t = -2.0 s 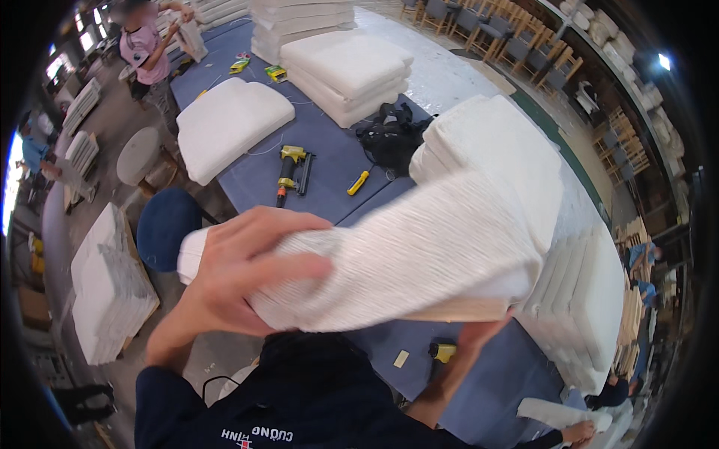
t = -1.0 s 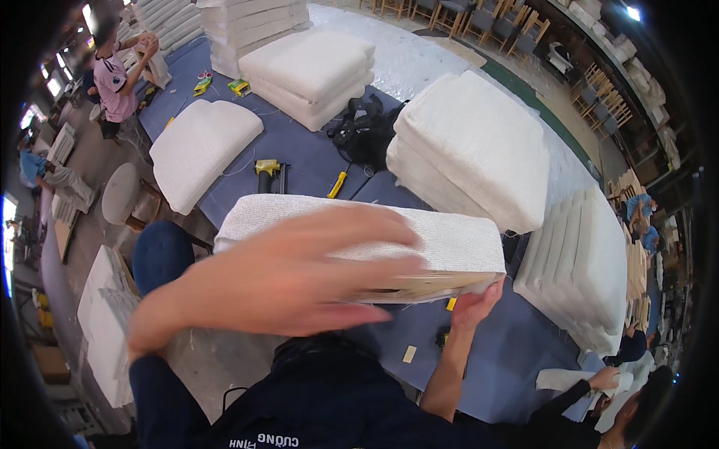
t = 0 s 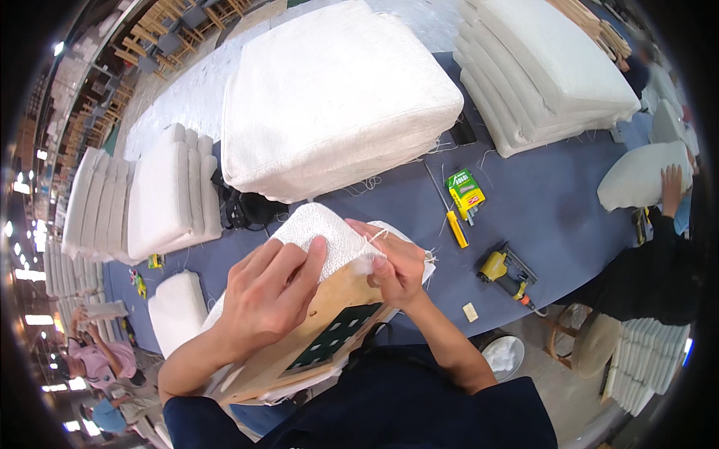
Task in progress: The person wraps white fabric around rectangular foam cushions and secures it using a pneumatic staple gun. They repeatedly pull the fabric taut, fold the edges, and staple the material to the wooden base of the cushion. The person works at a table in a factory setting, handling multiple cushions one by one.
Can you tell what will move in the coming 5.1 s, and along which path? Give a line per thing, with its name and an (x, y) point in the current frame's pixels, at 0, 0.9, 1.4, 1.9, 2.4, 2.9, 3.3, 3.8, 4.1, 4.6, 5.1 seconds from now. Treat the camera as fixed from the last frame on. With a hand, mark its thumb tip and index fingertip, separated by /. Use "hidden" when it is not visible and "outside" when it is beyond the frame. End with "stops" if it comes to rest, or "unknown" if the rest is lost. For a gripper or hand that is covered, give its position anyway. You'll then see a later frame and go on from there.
white fabric cushion with wooden base: (326, 297) (320, 242) (328, 300) (329, 385) (321, 367) (340, 352) (336, 417) (388, 442) (399, 448) (398, 438) (400, 419)
small tan rectangular block: (470, 312) (470, 312) (470, 312) (470, 312) (470, 312) (470, 312) (478, 310) (502, 305) (476, 353) (470, 355) (460, 280)
left hand: (301, 281)/(320, 247) (306, 276)/(314, 257) (361, 332)/(363, 317) (423, 384)/(431, 363) (456, 312)/(443, 315) (477, 319)/(473, 306) (449, 376)/(454, 362) (457, 383)/(486, 347) (463, 383)/(476, 354) (458, 383)/(434, 341) (449, 377)/(462, 377)
right hand: (375, 258)/(359, 225) (333, 270)/(324, 251) (378, 316)/(376, 311) (461, 326)/(432, 318) (476, 324)/(450, 351) (495, 263)/(490, 271) (455, 305)/(455, 292) (502, 284)/(488, 282) (469, 339)/(447, 328) (461, 346)/(433, 331) (466, 273)/(465, 267)

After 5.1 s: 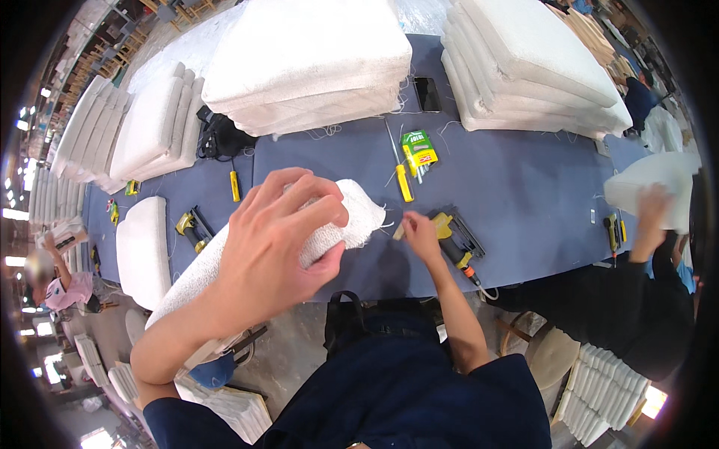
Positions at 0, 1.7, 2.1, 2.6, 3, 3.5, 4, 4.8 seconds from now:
white fabric cushion with wooden base: (264, 260) (213, 278) (249, 298) (250, 277) (198, 299) (196, 273) (197, 260) (201, 261)
small tan rectangular block: (400, 230) (419, 217) stops
yellow and black pneumatic staple gun: (456, 238) (457, 221) (446, 257) (451, 260) stops
left hand: (326, 242)/(327, 224) (254, 257)/(253, 186) (220, 369)/(173, 329) (231, 352)/(171, 303) (226, 325)/(171, 275) (187, 259)/(160, 246) (187, 238)/(168, 232) (171, 269)/(161, 244)
right hand: (406, 222)/(406, 217) (452, 224)/(454, 215) (445, 252)/(450, 232) (436, 172)/(416, 134) (199, 300)/(177, 246) (176, 222)/(156, 210) (163, 202)/(158, 209) (176, 280)/(184, 281)

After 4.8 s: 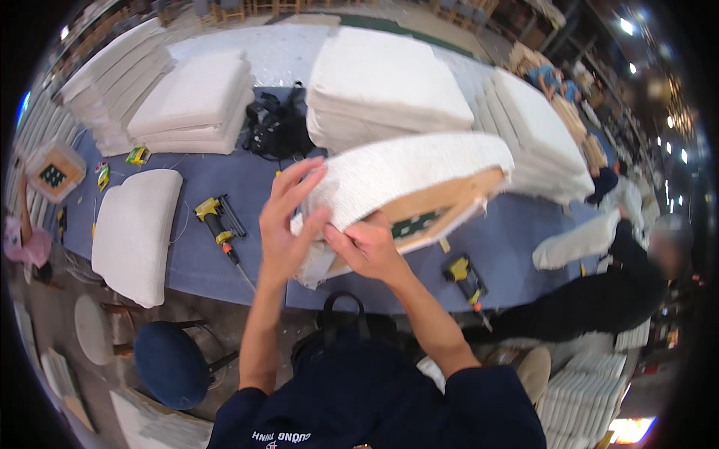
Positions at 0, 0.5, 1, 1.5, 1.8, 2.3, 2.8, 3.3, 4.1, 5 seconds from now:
white fabric cushion with wooden base: (399, 204) (407, 192) (417, 200) (411, 194) (366, 220) (329, 246) (331, 259) (367, 250) (415, 210) (416, 195)
small tan rectangular block: (445, 245) (445, 245) (474, 236) (509, 225) (437, 196) (371, 225) (386, 267) (523, 203) (466, 232) (466, 232)
yellow and black pneumatic staple gun: (465, 280) (465, 280) (465, 280) (465, 280) (465, 280) (465, 280) (465, 280) (465, 280) (465, 280) (394, 246)
left hand: (322, 213)/(324, 182) (298, 207)/(302, 180) (306, 239)/(303, 212) (347, 237)/(358, 207) (354, 251)/(350, 193) (364, 263)/(335, 184) (377, 293)/(353, 214) (381, 269)/(392, 233) (370, 207)/(371, 169) (344, 191)/(345, 153)
right hand: (327, 226)/(329, 232) (379, 227)/(380, 228) (435, 244)/(439, 241) (508, 229)/(510, 224) (445, 197)/(460, 154) (377, 224)/(371, 173) (396, 269)/(389, 210) (529, 205)/(522, 192) (453, 236)/(458, 228) (395, 266)/(391, 234)

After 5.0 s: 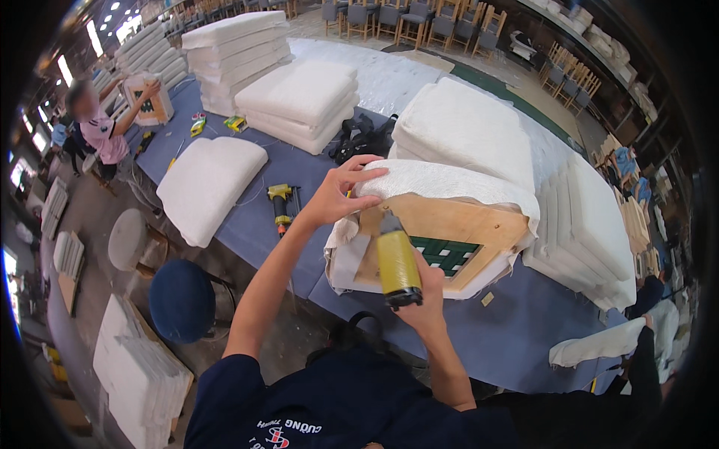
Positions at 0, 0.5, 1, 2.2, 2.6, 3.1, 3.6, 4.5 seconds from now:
white fabric cushion with wooden base: (436, 228) (446, 232) (458, 236) (426, 236) (414, 244) (371, 254) (345, 255) (349, 254)
yellow and black pneumatic staple gun: (398, 260) (376, 256) (477, 326) hidden hidden hidden hidden hidden
left hand: (378, 203)/(389, 173) (363, 214)/(388, 183) (419, 243)/(430, 184) (348, 309)/(334, 290) (334, 303)/(333, 292) unknown
right hand: (391, 277)/(398, 248) (366, 285)/(383, 242) (464, 333)/(475, 321) (553, 181)/(539, 169) (540, 179)/(519, 159) (449, 167)/(444, 134) (390, 158)/(396, 127) (409, 163)/(412, 132)

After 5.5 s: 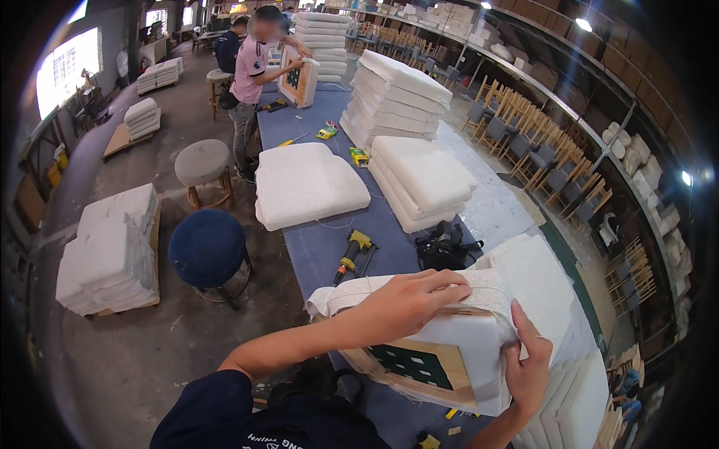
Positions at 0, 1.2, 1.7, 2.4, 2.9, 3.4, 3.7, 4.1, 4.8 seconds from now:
white fabric cushion with wooden base: (421, 342) (468, 340) (468, 328) (455, 317) (423, 317) (415, 316) (414, 315) (414, 317) (436, 339)
left hand: (438, 311)/(468, 290) (442, 290)/(471, 278) (458, 284)/(481, 272) (442, 279)/(462, 263) (417, 249)/(434, 234) (405, 246)/(419, 228) (416, 247)/(435, 226) (435, 273)/(459, 255) (461, 353)/(515, 326)
right hand: (517, 349)/(516, 303) (512, 331)/(514, 292) (511, 310)/(518, 279) (499, 283)/(500, 261) (465, 255)/(462, 236) (442, 248)/(443, 232) (446, 248)/(444, 234) (472, 293)/(478, 282) (508, 358)/(502, 369)

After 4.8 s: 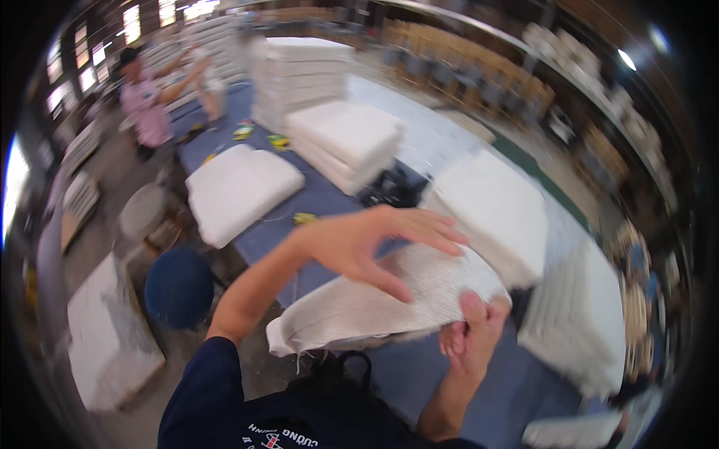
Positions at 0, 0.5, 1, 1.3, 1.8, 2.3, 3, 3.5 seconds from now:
white fabric cushion with wooden base: (388, 297) (463, 335) (385, 280) (373, 277) (395, 301) (432, 288) (441, 288) (417, 270)
left hand: (410, 308)/(463, 260) (457, 357)/(495, 334) (457, 224)/(465, 218) (445, 223)/(455, 215) (467, 288)/(477, 279) (455, 296)/(464, 286) (437, 268)/(445, 259) (456, 208)/(458, 202)
right hand: (475, 293)/(476, 305) (493, 353)/(476, 375) (472, 228)/(464, 258) (465, 230)/(453, 262) (488, 287)/(475, 295) (465, 299)/(445, 323) (444, 270)/(422, 309) (466, 220)/(446, 247)

